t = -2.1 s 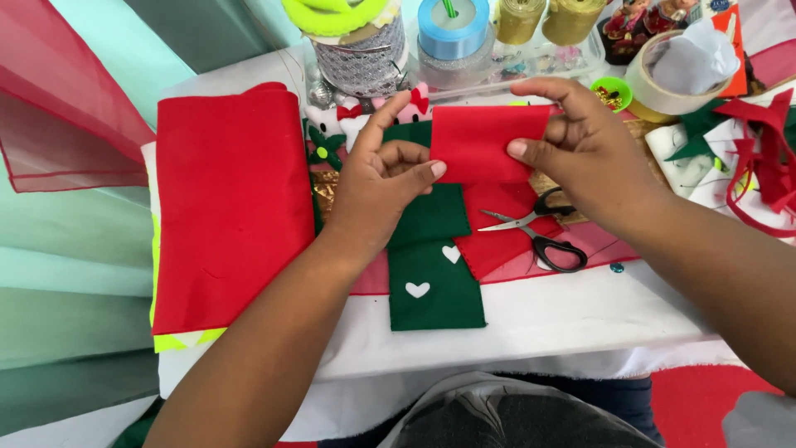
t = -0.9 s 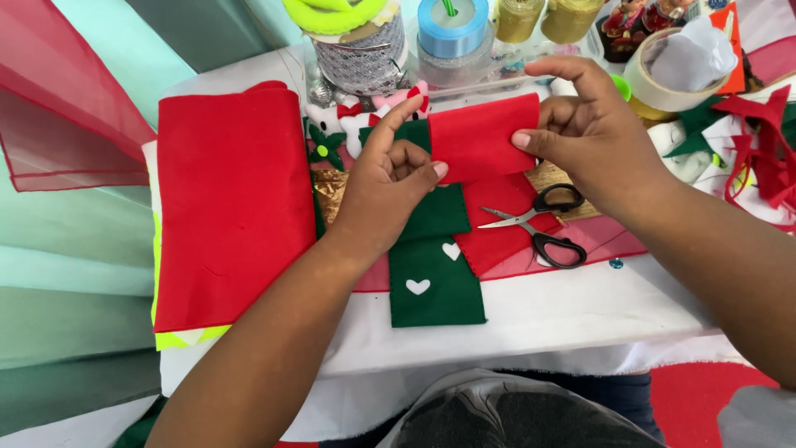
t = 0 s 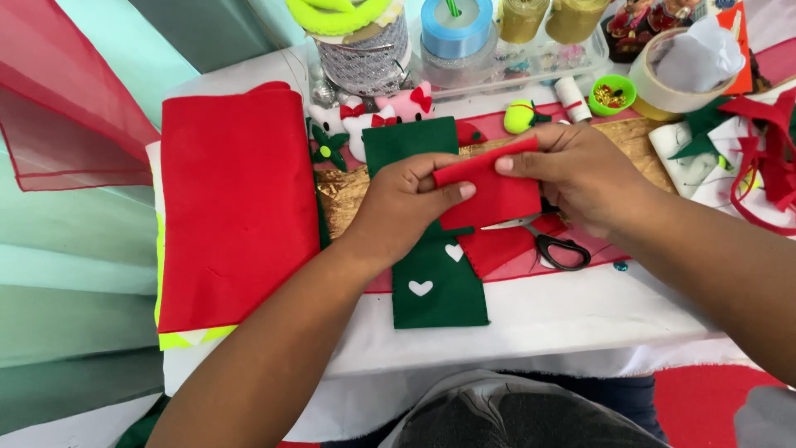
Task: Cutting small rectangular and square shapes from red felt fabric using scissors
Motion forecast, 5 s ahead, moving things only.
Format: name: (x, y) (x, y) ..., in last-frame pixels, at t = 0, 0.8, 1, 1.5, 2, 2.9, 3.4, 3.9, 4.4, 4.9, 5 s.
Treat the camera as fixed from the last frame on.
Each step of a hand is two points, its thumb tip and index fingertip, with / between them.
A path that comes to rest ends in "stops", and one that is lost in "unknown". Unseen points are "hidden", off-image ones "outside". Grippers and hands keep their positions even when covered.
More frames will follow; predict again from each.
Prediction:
red felt rectangle: (489, 185) (502, 205) (487, 161) (486, 187) (480, 151) (531, 90) (484, 192) (480, 198) (458, 149) (458, 172) (456, 172)
plain green felt rectangle: (410, 142) (410, 142) (410, 142) (410, 142) (410, 142) (422, 184) (456, 141) (480, 146) (445, 106) (447, 121) (448, 120)
left hand: (471, 188)/(476, 161) (478, 206)/(481, 200) (462, 173)/(464, 161) (465, 184)/(489, 160) (465, 204)/(452, 113) (383, 172)/(370, 156) (427, 166)/(426, 116) (465, 178)/(453, 125) (424, 145)/(424, 108) (395, 128)/(421, 116) (396, 128)/(423, 116)
right hand: (499, 163)/(493, 154) (509, 141)/(488, 157) (508, 153)/(502, 125) (509, 152)/(506, 173) (502, 164)/(495, 121) (572, 86)/(574, 71) (510, 166)/(496, 154) (499, 173)/(485, 160) (508, 154)/(513, 140) (496, 173)/(512, 179) (496, 172)/(509, 176)

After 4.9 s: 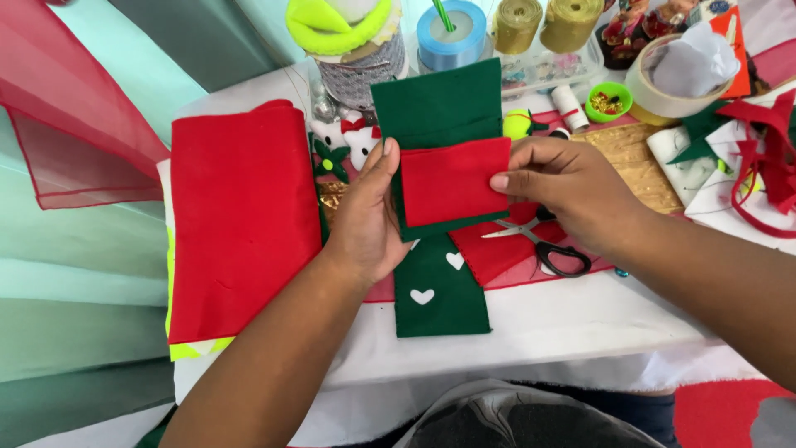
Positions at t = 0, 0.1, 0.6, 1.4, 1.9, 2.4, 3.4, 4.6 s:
red felt rectangle: (455, 182) (454, 182) (460, 178) (479, 170) (478, 165) (477, 173) (438, 145) (465, 163)
plain green felt rectangle: (442, 133) (442, 133) (444, 131) (469, 125) (461, 126) (449, 134) (363, 157) (363, 157)
left hand: (392, 141)/(418, 128) (393, 141)/(420, 128) (406, 149)/(432, 131) (463, 196)/(461, 154) (469, 199)/(472, 162) (411, 146)/(389, 192) (428, 165)/(424, 121) (444, 176)/(388, 87)
right hand: (493, 181)/(509, 187) (493, 181)/(507, 184) (496, 174)/(510, 181) (522, 146)/(534, 143) (523, 141)/(534, 112) (519, 149)/(522, 140) (526, 244)/(521, 237) (505, 176)/(488, 164)

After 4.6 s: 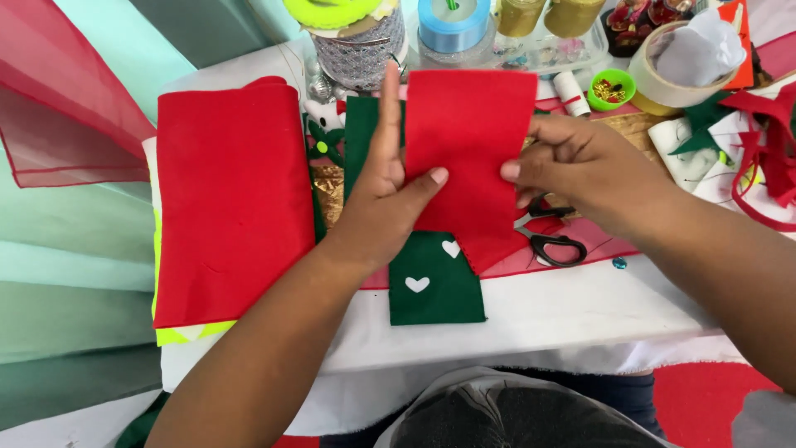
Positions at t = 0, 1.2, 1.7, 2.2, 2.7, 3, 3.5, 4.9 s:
red felt rectangle: (468, 149) (482, 172) (504, 232) (495, 203) (432, 141) (375, 111) (376, 101) (412, 113)
black-handled scissors: (530, 225) (530, 225) (530, 225) (530, 225) (530, 225) (520, 227) (532, 189) (514, 179)
left hand: (447, 162)/(391, 67) (461, 173)/(438, 97) (490, 223)/(482, 122) (512, 225)/(529, 177) (440, 162)/(451, 128) (407, 133)/(398, 95) (392, 138)/(373, 70) (414, 149)/(407, 83)
right hand: (509, 165)/(491, 152) (551, 137)/(521, 149) (488, 197)/(486, 195) (512, 147)/(506, 149) (546, 203)/(536, 180) (553, 250)/(525, 208) (553, 223)/(512, 194) (552, 198)/(507, 191)

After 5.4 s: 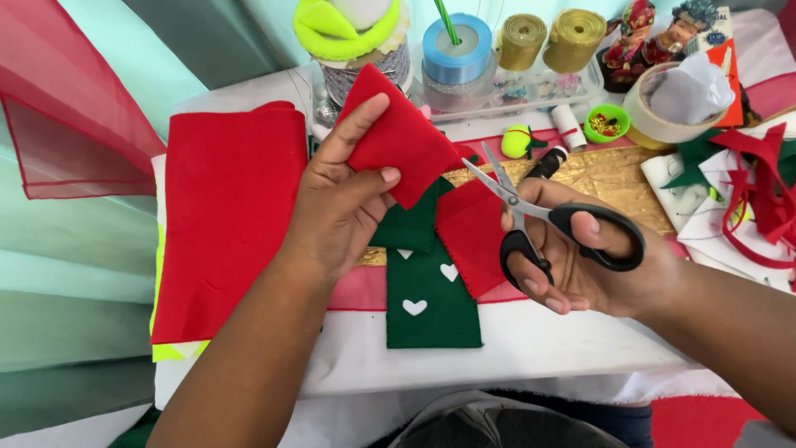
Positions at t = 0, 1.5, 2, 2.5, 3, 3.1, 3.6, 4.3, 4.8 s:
red felt rectangle: (398, 134) (408, 160) (400, 161) (401, 161) (428, 183) (438, 195) (438, 193) (393, 159) (383, 157)
black-handled scissors: (525, 208) (559, 171) (513, 225) (503, 232) (495, 221) (497, 222) (502, 227) (515, 230) (503, 233)
left hand: (400, 173)/(384, 101) (397, 172)/(403, 119) (402, 173)/(390, 121) (402, 174)/(390, 120) (438, 198)/(367, 102) (445, 205)/(389, 106) (443, 204)/(427, 115) (403, 168)/(385, 99) (387, 165)/(377, 101)
right hand: (583, 222)/(516, 230) (629, 193)/(547, 202) (578, 244)/(510, 241) (560, 247)/(501, 247) (553, 244)/(489, 244) (553, 245)/(482, 238) (553, 255)/(502, 235) (578, 255)/(532, 242) (561, 257)/(520, 242)

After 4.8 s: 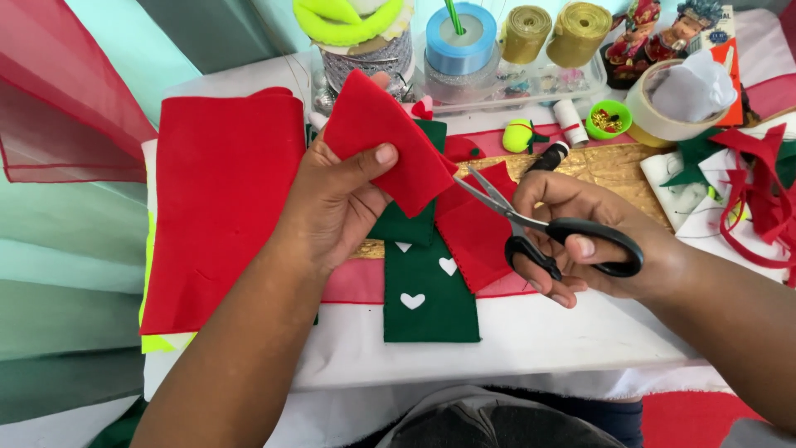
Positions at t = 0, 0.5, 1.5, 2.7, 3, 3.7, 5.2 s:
red felt rectangle: (387, 142) (422, 173) (450, 200) (454, 201) (451, 186) (461, 184) (480, 171)
black-handled scissors: (521, 220) (519, 219) (520, 204) (539, 136) (649, 85) (529, 150) (548, 131)
red felt offcut: hidden hidden hidden (494, 199) (576, 154) hidden hidden
left hand: (392, 150)/(381, 83) (434, 185)/(426, 106) (459, 214)/(466, 174) (463, 202)/(472, 183) (450, 182)/(451, 160) (438, 171)/(462, 155) (467, 242)/(483, 143)
right hand: (575, 247)/(528, 233) (572, 244)/(524, 226) (567, 233)/(529, 214) (515, 173)/(546, 122) (594, 128)/(656, 53) (515, 203)/(515, 148) (519, 168)/(532, 134)

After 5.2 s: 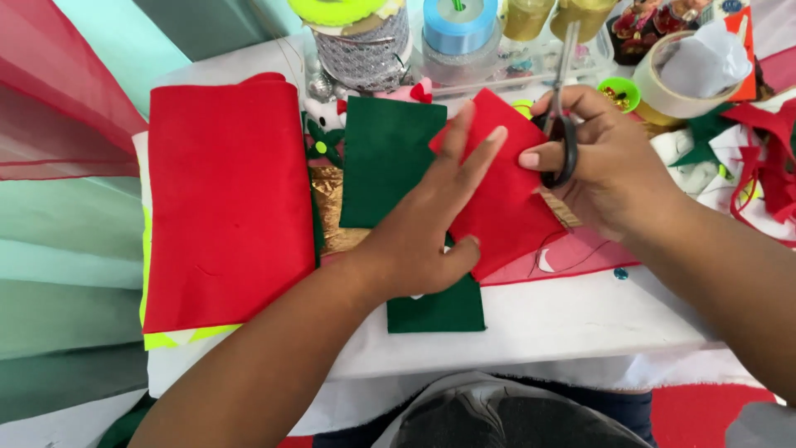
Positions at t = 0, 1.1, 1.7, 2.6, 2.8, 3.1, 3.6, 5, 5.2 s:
red felt rectangle: (488, 156) (443, 133) (426, 123) (427, 121) (427, 121) (428, 121) (432, 126) (443, 137) (442, 136)
black-handled scissors: (558, 112) (533, 151) (505, 169) (503, 162) (502, 163) (507, 166) (505, 162) (509, 157) (508, 156)
left hand: (474, 230)/(491, 125) (425, 142)/(436, 127) (409, 131)/(419, 114) (410, 131)/(423, 116) (410, 131)/(421, 115) (412, 133)/(423, 116) (415, 136)/(428, 119) (426, 147)/(440, 130) (425, 146)/(438, 129)
right hand: (527, 152)/(541, 115) (517, 172)/(511, 144) (496, 193)/(487, 169) (493, 194)/(484, 159) (493, 194)/(483, 158) (496, 191)/(489, 163) (495, 194)/(489, 156) (499, 189)/(491, 101) (500, 189)/(493, 102)

